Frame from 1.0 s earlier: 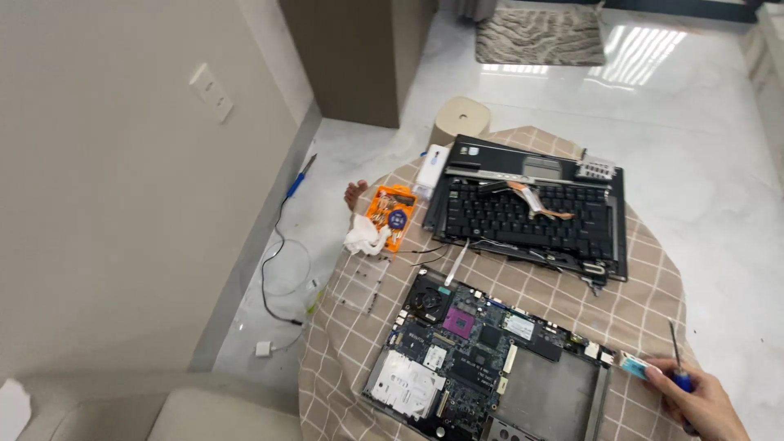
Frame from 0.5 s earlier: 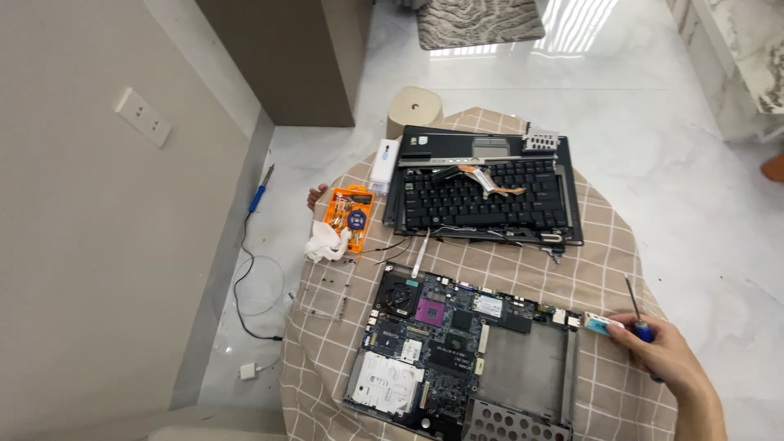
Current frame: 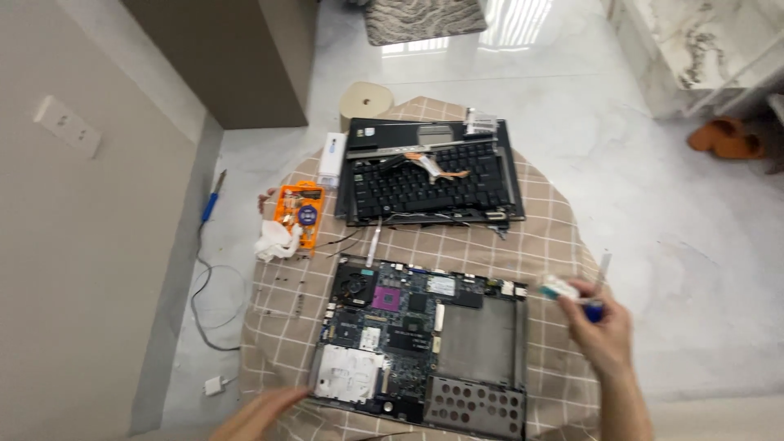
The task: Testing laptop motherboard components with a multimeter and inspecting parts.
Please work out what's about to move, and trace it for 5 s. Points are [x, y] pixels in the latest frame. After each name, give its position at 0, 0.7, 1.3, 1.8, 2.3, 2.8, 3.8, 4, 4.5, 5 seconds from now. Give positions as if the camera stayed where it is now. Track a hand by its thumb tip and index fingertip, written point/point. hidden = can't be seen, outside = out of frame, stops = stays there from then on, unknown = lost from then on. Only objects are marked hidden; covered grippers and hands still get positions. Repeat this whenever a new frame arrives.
small white and teal rosin box: [560, 289] [455, 303] [458, 263] [447, 274] [453, 273] [455, 283] [477, 305] [476, 310] [468, 317] [467, 316]
blue-handled screwdriver: [597, 298] [499, 301] [496, 262] [477, 273] [483, 272] [489, 277] [505, 287] [505, 291] [494, 297] [490, 295]
left hand: outside/[311, 385] [451, 324]/[436, 294] [449, 280]/[444, 257] [434, 279]/[429, 266] [442, 288]/[435, 262] [441, 293]/[438, 277] [469, 343]/[456, 333] [474, 357]/[459, 339] [467, 370]/[447, 349] [452, 349]/[449, 347]
right hand: [563, 302]/[565, 288] [454, 312]/[463, 292] [463, 258]/[469, 262] [444, 277]/[455, 257] [454, 273]/[456, 261] [447, 295]/[461, 269] [470, 309]/[465, 286] [476, 317]/[463, 292] [466, 326]/[457, 300] [461, 321]/[456, 295]

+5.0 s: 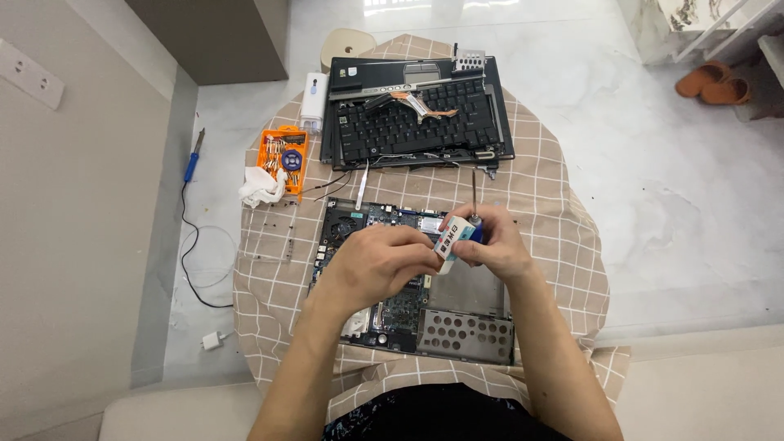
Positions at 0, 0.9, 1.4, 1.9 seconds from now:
small white and teal rosin box: [453, 238] [555, 221] [554, 196] [555, 193]
blue-handled screwdriver: [475, 219] [561, 234] [553, 214] [562, 209]
laptop base with exposed motherboard: [413, 285] [412, 281] [417, 269] [419, 258]
left hand: [439, 267]/[435, 266] [337, 276]/[315, 249] [327, 281]/[307, 247] [366, 259]/[353, 236]
right hand: [447, 245]/[442, 223] [568, 223]/[560, 225] [575, 199]/[550, 195] [562, 198]/[561, 188]

